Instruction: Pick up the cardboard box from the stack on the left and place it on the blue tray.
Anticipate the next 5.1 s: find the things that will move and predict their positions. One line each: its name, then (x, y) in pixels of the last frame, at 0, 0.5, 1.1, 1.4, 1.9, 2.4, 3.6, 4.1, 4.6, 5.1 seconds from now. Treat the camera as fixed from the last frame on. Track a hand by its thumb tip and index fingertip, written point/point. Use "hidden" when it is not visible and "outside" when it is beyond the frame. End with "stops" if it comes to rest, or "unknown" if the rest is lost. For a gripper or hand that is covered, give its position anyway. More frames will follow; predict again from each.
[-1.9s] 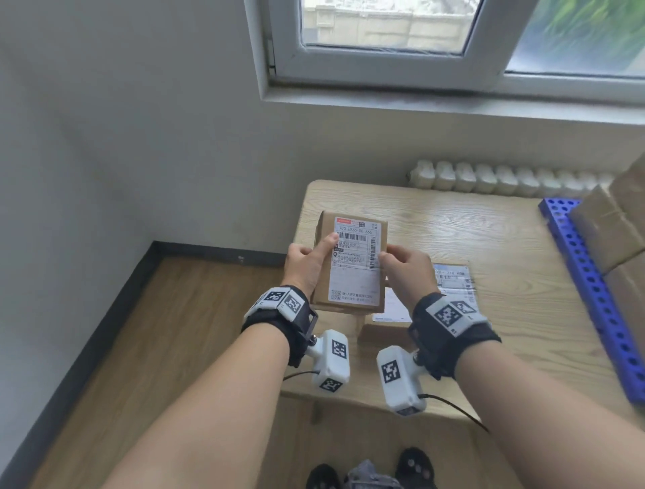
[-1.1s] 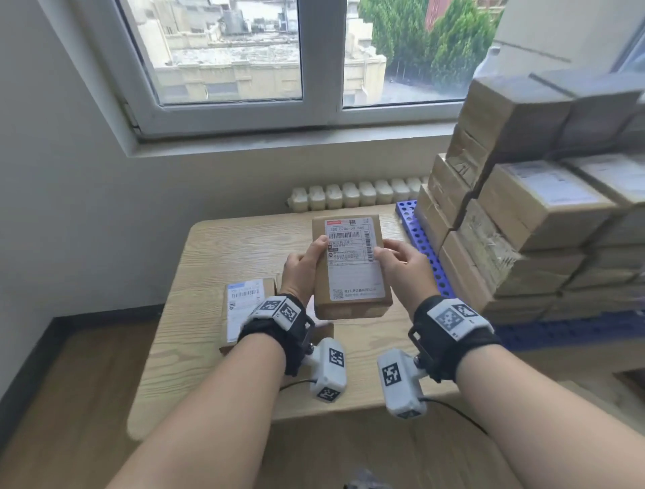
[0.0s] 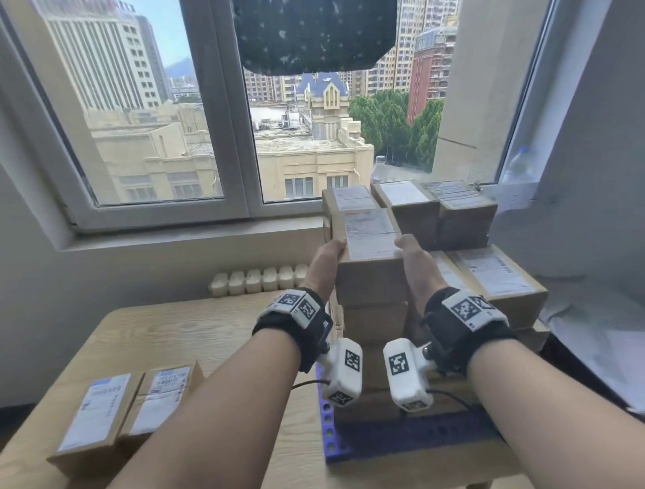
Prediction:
cardboard box with blue-marked white label: (96, 421) (96, 421) (96, 421) (96, 421) (96, 421) (96, 421) (79, 397) (96, 368) (151, 353) (254, 282)
left hand: (340, 243)/(360, 251) (343, 245)/(361, 255) (282, 263)/(285, 261) (216, 298)/(220, 291) (112, 333)/(121, 324) (85, 375)/(92, 364) (80, 381)/(88, 386) (96, 346)/(106, 351) (137, 327)/(159, 331) (225, 254)/(251, 255)
right hand: (394, 236)/(376, 245) (394, 244)/(377, 259) (321, 248)/(315, 240) (244, 294)/(239, 291) (143, 329)/(146, 320) (113, 373)/(121, 369) (103, 381)/(120, 366) (126, 354)/(139, 339) (181, 340)/(200, 330) (273, 271)/(290, 259)

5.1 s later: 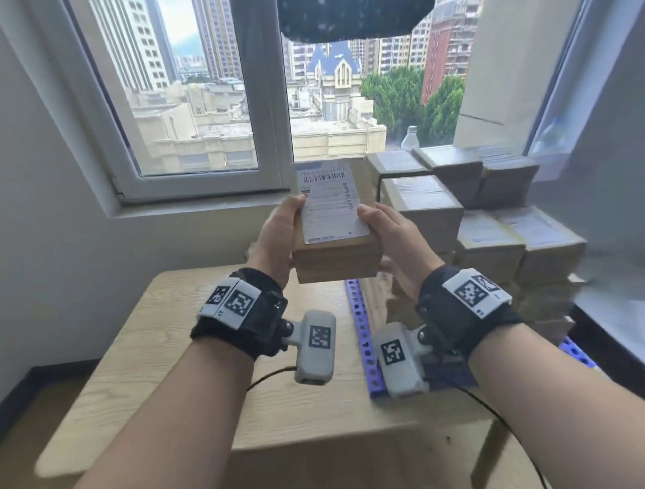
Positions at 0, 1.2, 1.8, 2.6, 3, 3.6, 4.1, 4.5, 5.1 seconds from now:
cardboard box with blue-marked white label: (335, 218) (531, 172) (499, 194) stops
cardboard box with wrinkled white label: (224, 345) (224, 345) (224, 345) (224, 345) (224, 345) (224, 345) (224, 345) (225, 349) (251, 369)
left hand: (305, 196)/(321, 201) (461, 168)/(450, 165) (475, 193)/(461, 189) (406, 185)/(395, 176) (282, 253)/(278, 246) (193, 303)/(193, 297) (217, 331)/(213, 332) (214, 343)/(216, 346) (234, 340)/(236, 363)
right hand: (359, 203)/(359, 203) (548, 161)/(535, 179) (511, 185)/(504, 203) (452, 169)/(438, 166) (315, 245)/(305, 245) (240, 305)/(239, 305) (244, 341)/(256, 336) (237, 352)/(232, 346) (267, 356)/(269, 355)

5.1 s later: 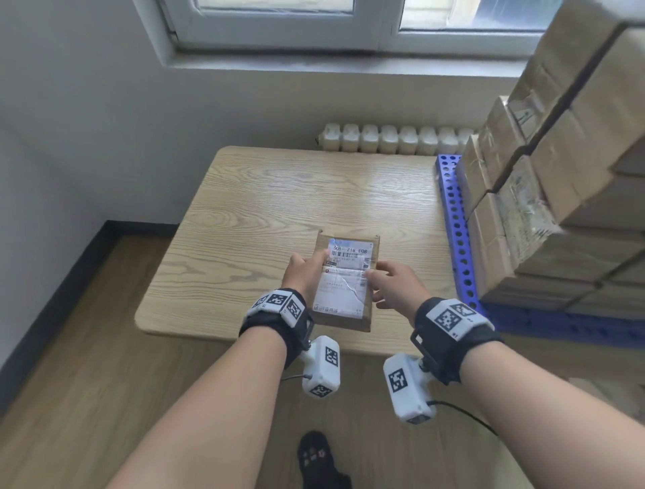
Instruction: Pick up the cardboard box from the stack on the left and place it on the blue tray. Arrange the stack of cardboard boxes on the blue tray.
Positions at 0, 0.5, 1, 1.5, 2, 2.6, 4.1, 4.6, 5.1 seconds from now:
cardboard box with wrinkled white label: (345, 279) (463, 342) outside outside outside outside outside stops
left hand: (330, 246)/(321, 266) (446, 293)/(413, 297) outside outside outside outside outside outside (589, 290)/(605, 293)
right hand: (367, 270)/(364, 267) (503, 328)/(490, 326) outside outside outside outside outside outside outside

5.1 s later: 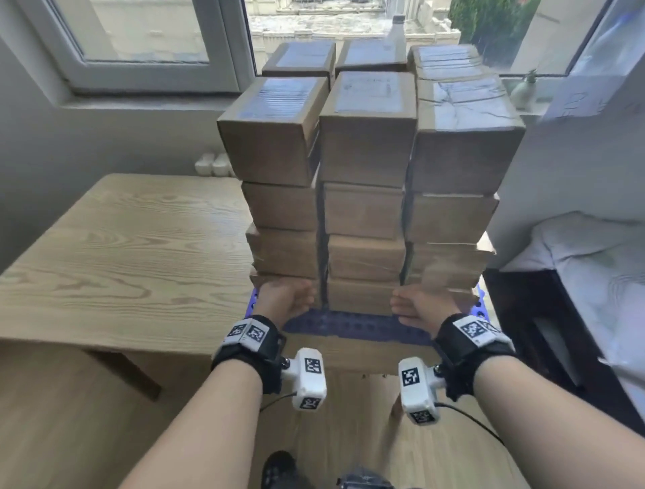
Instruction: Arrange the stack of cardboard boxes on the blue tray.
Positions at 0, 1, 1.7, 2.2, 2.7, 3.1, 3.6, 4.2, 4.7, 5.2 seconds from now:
left hand: (307, 284)/(312, 286) (328, 289)/(333, 291) (344, 269)/(349, 271) (294, 273)/(300, 271) (324, 277)/(331, 279) (387, 280)/(398, 280) (352, 259)/(364, 259) (233, 185)/(238, 184) (240, 154)/(271, 167) (236, 158)/(267, 168)
right hand: (398, 292)/(390, 295) (359, 288)/(349, 290) (378, 270)/(375, 272) (343, 265)/(329, 268) (356, 271)/(345, 273) (423, 271)/(414, 271) (425, 250)/(421, 253) (490, 185)/(494, 185) (485, 188)/(464, 192) (489, 188)/(473, 197)

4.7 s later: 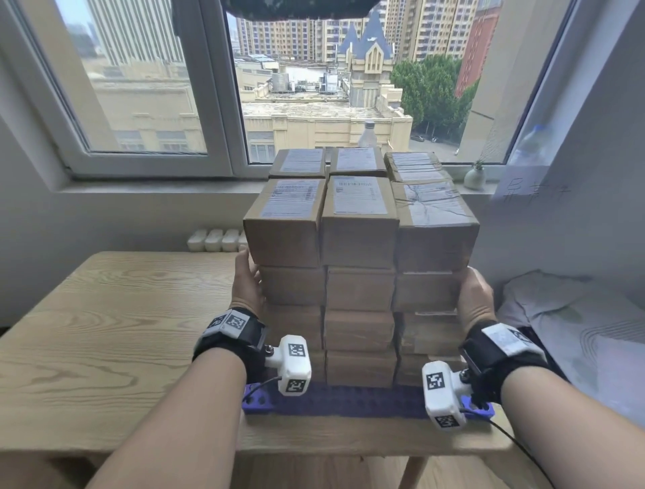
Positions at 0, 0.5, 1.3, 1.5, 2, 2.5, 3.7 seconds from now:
left hand: (250, 245)/(276, 253) (247, 249)/(273, 256) (275, 197)/(276, 192) (317, 212)/(317, 181) (326, 240)/(333, 212) (346, 231)/(348, 195) (275, 308)/(265, 282)
right hand: (462, 267)/(445, 270) (465, 267)/(453, 274) (390, 227)/(392, 192) (371, 240)/(369, 198) (369, 240)/(370, 196) (399, 235)/(395, 209) (443, 308)/(456, 279)

